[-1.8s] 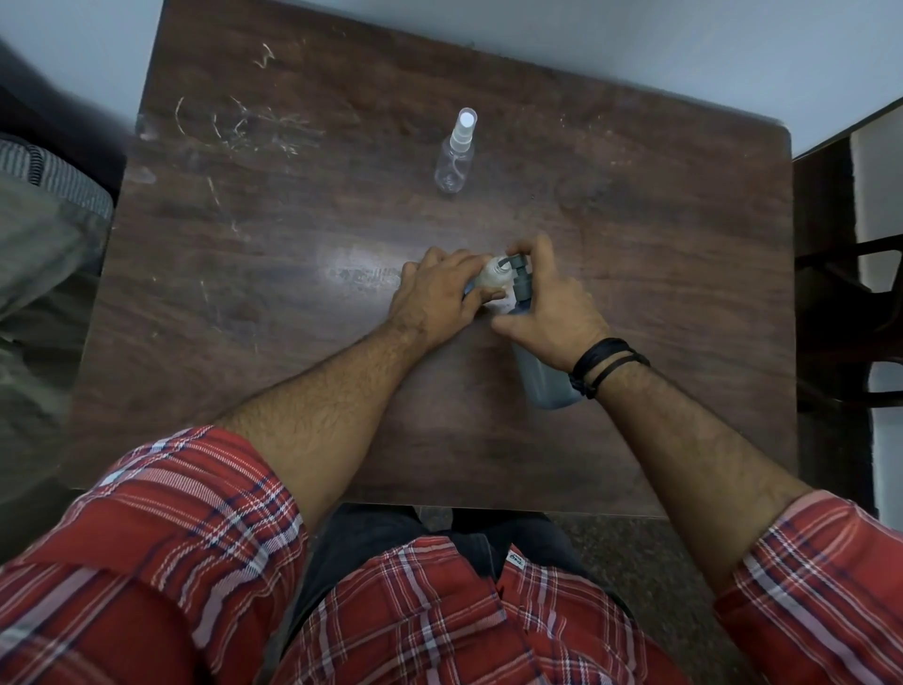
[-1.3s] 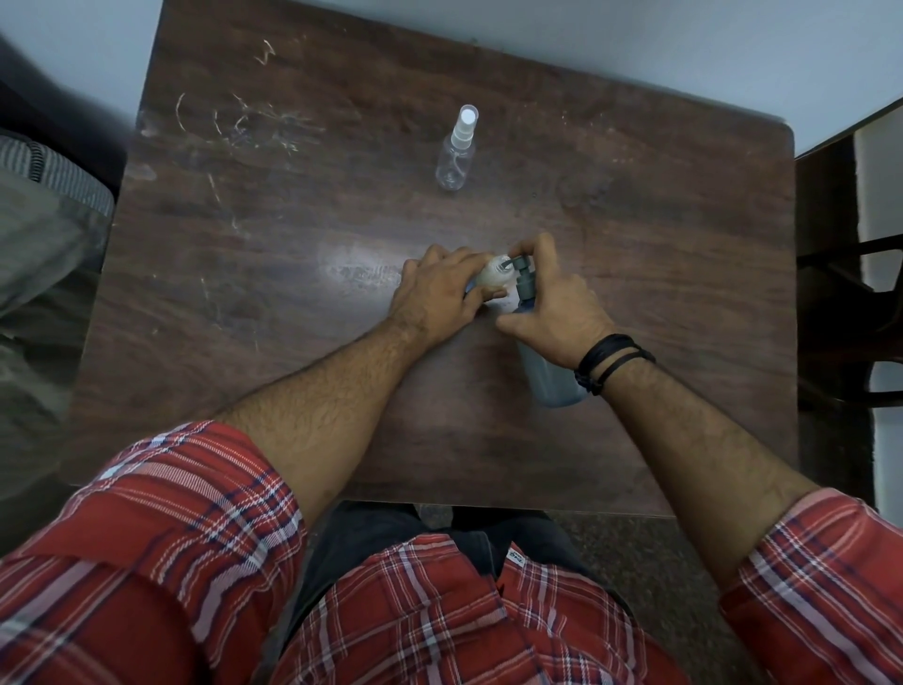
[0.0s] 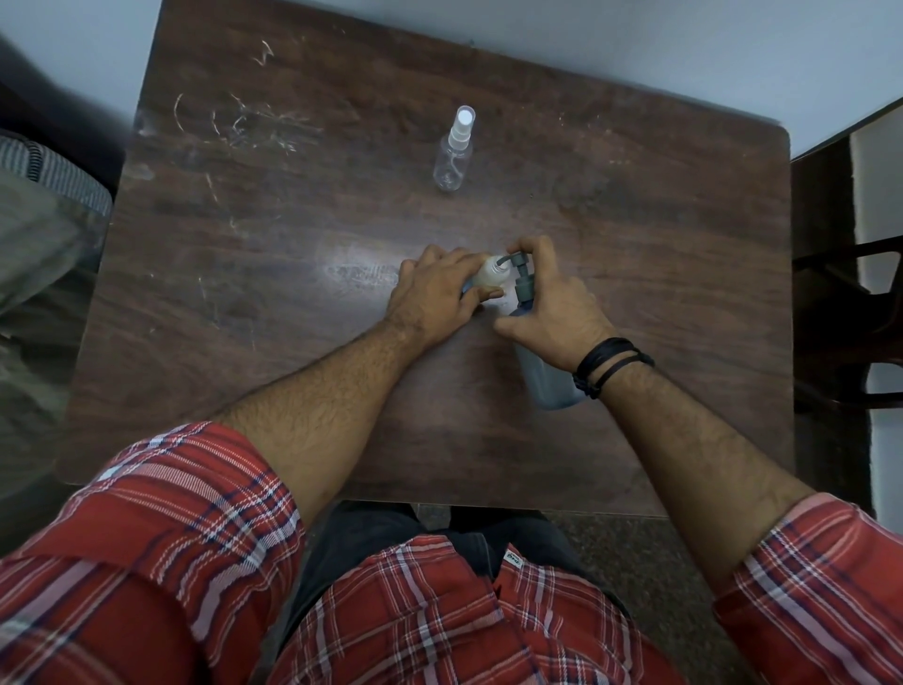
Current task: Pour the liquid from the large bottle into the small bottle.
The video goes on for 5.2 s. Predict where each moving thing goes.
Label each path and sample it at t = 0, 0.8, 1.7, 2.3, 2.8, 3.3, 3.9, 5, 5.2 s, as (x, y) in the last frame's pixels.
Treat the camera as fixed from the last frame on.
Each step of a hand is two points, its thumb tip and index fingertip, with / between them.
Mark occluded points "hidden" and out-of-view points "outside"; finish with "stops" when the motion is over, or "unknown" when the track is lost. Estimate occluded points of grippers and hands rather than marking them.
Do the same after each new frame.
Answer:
large blue-grey pump bottle: (542, 364) (542, 365) (541, 362) (537, 365) (541, 370) (543, 372) (542, 372) (570, 291) (583, 255)
left hand: (491, 284)/(487, 256) (492, 285)/(488, 256) (493, 286)/(490, 258) (494, 285)/(491, 259) (497, 284)/(491, 258) (497, 285)/(491, 259) (494, 286)/(489, 259) (500, 294)/(488, 254) (493, 303)/(473, 245)
right hand: (500, 317)/(512, 252) (501, 318)/(513, 251) (495, 314)/(513, 260) (494, 313)/(513, 263) (498, 306)/(514, 253) (499, 309)/(513, 251) (500, 311)/(511, 251) (538, 265)/(587, 234) (549, 243)/(601, 207)

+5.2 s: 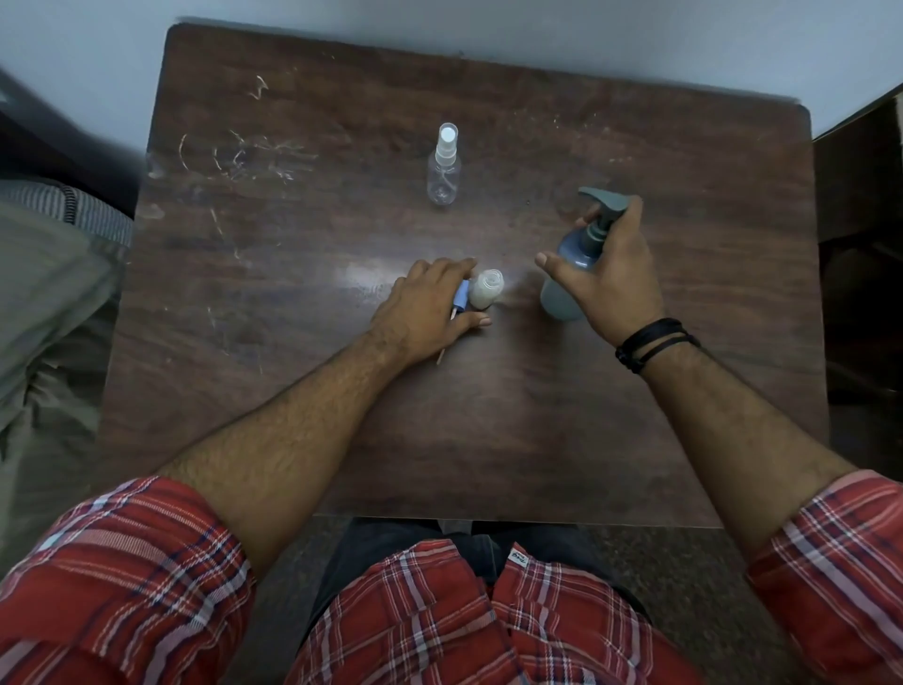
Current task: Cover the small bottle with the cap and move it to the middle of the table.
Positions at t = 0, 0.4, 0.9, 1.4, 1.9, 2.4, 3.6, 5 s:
blue spray cap: (461, 295) (462, 290) (447, 288) (432, 281) (464, 212) (508, 233) (496, 270) (496, 273)
left hand: (490, 316)/(469, 258) (469, 305)/(456, 278) (448, 302)/(439, 286) (440, 293)/(426, 277) (469, 238)/(454, 207) (510, 252)/(498, 223) (489, 284)/(485, 262) (498, 288)/(494, 264)
right hand: (539, 254)/(590, 214) (546, 256)/(585, 210) (548, 274)/(598, 220) (586, 335)/(641, 294) (477, 337)/(512, 288) (469, 297)/(481, 272) (483, 296)/(481, 268) (484, 293)/(483, 264)

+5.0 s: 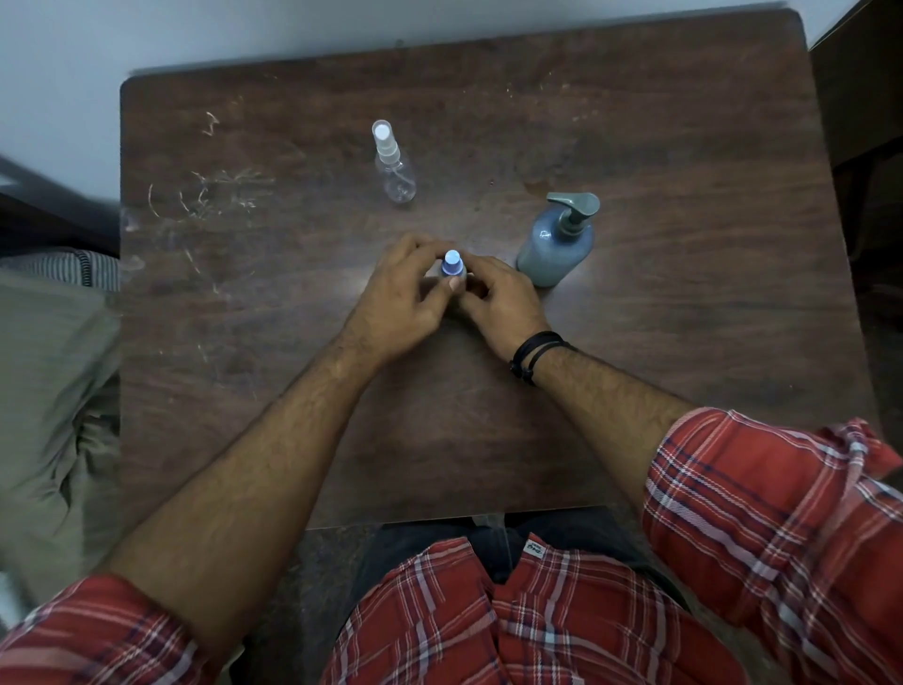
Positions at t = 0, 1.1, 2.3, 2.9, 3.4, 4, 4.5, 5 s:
small bottle of yellowish liquid: (454, 284) (452, 285) (452, 284) (452, 284) (443, 259) stops
blue spray cap: (453, 264) (449, 265) (448, 265) (449, 263) (439, 238) stops
left hand: (460, 279)/(455, 254) (468, 284)/(450, 256) (459, 277)/(447, 258) (453, 273)/(453, 265) (447, 250)/(439, 236) (447, 263)/(439, 225) (401, 268)/(394, 231) (390, 175)/(362, 132)
right hand: (452, 285)/(448, 255) (450, 292)/(446, 260) (451, 292)/(444, 261) (451, 289)/(447, 261) (438, 269)/(435, 248) (437, 276)/(437, 244) (427, 313)/(433, 301) (374, 254)/(376, 244)

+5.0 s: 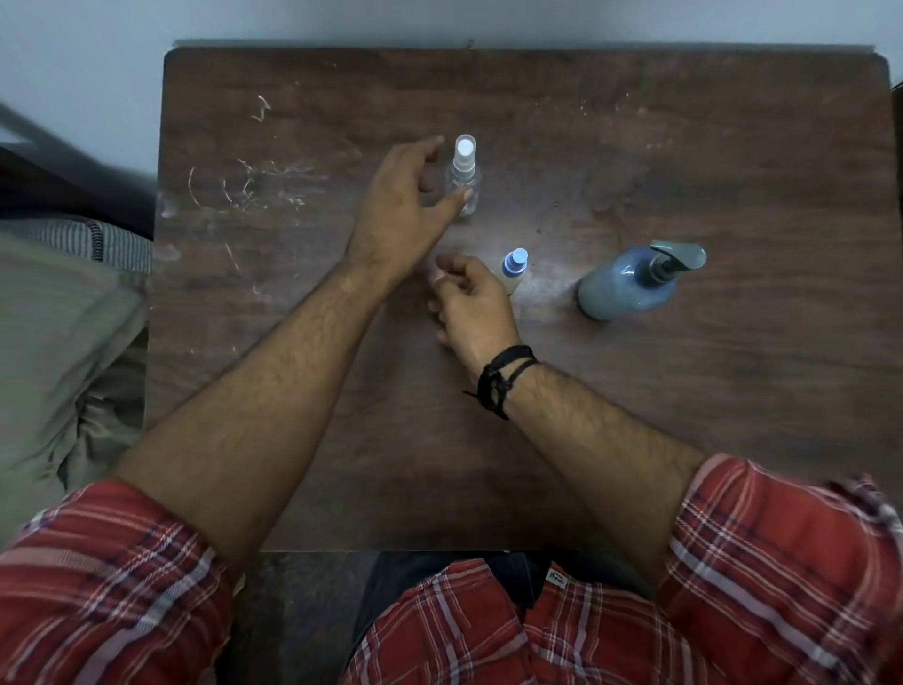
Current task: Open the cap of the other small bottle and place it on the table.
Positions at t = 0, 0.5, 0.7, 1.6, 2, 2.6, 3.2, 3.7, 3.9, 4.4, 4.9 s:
small clear empty bottle: (463, 191) (445, 218) (452, 327) (494, 379) (495, 376) stops
white spray cap with tube: (464, 154) (441, 183) (451, 301) (499, 371) (501, 369) (496, 365) (499, 369) (501, 371) (494, 359) (425, 310) (427, 336)
left hand: (465, 194)/(437, 143) (446, 205)/(435, 195) (458, 323)/(450, 296) (523, 385)/(493, 357) (489, 389)/(489, 354) (492, 382)/(501, 348) (508, 390)/(505, 348) (512, 386)/(498, 360) (508, 378)/(493, 350) (425, 332)/(416, 306) (436, 360)/(414, 324)
right hand: (436, 273)/(435, 262) (429, 341)/(430, 323) (459, 395)/(489, 337) (499, 385)/(490, 346) (490, 385)/(490, 350) (492, 384)/(490, 340) (496, 386)/(493, 341) (497, 384)/(489, 348) (490, 385)/(490, 348) (478, 392)/(491, 345) (476, 400)/(503, 325)

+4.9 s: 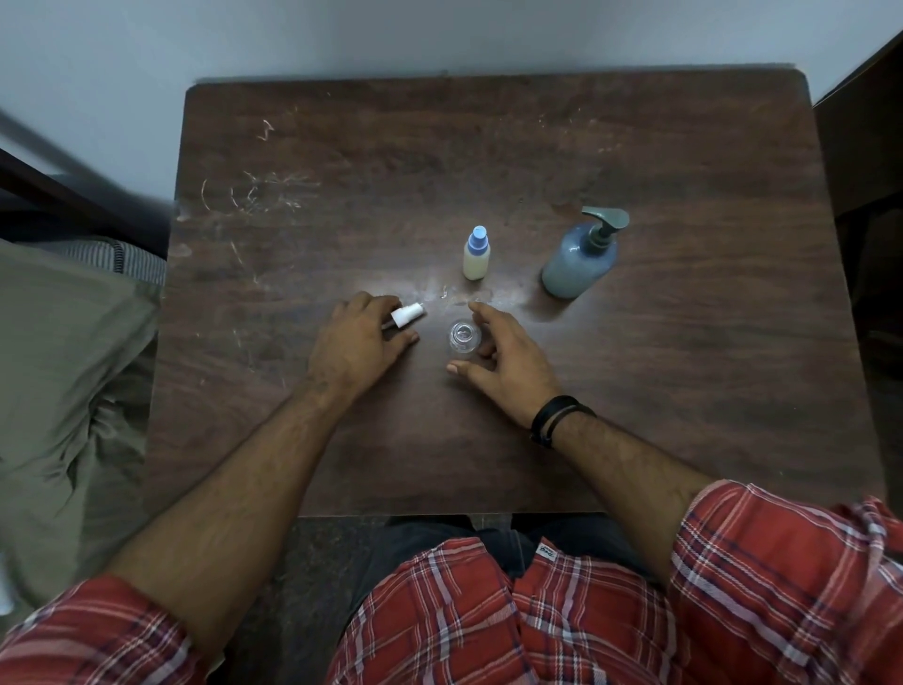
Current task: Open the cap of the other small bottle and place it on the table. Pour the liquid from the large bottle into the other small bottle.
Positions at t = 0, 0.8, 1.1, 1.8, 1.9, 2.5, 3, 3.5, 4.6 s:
large blue-grey pump bottle: (580, 258) (580, 258) (580, 258) (580, 258) (580, 258) (586, 255) (591, 267) (554, 388) (557, 354)
white spray cap with tube: (406, 315) (424, 337) (432, 347) (440, 348) stops
left hand: (414, 336)/(396, 306) (430, 362)/(404, 315) (436, 374)/(410, 332) (434, 345)/(406, 320) (429, 334)/(406, 309) (589, 248)/(576, 196) (488, 290)/(475, 232) (474, 375)/(450, 303) (468, 353)/(464, 318)
right hand: (448, 365)/(471, 299) (515, 384)/(512, 336) (510, 387)/(507, 340) (534, 377)/(530, 333) (542, 373)/(539, 332) (563, 288)/(617, 193) (560, 281)/(594, 220) (536, 345)/(543, 283) (518, 372)/(561, 311)

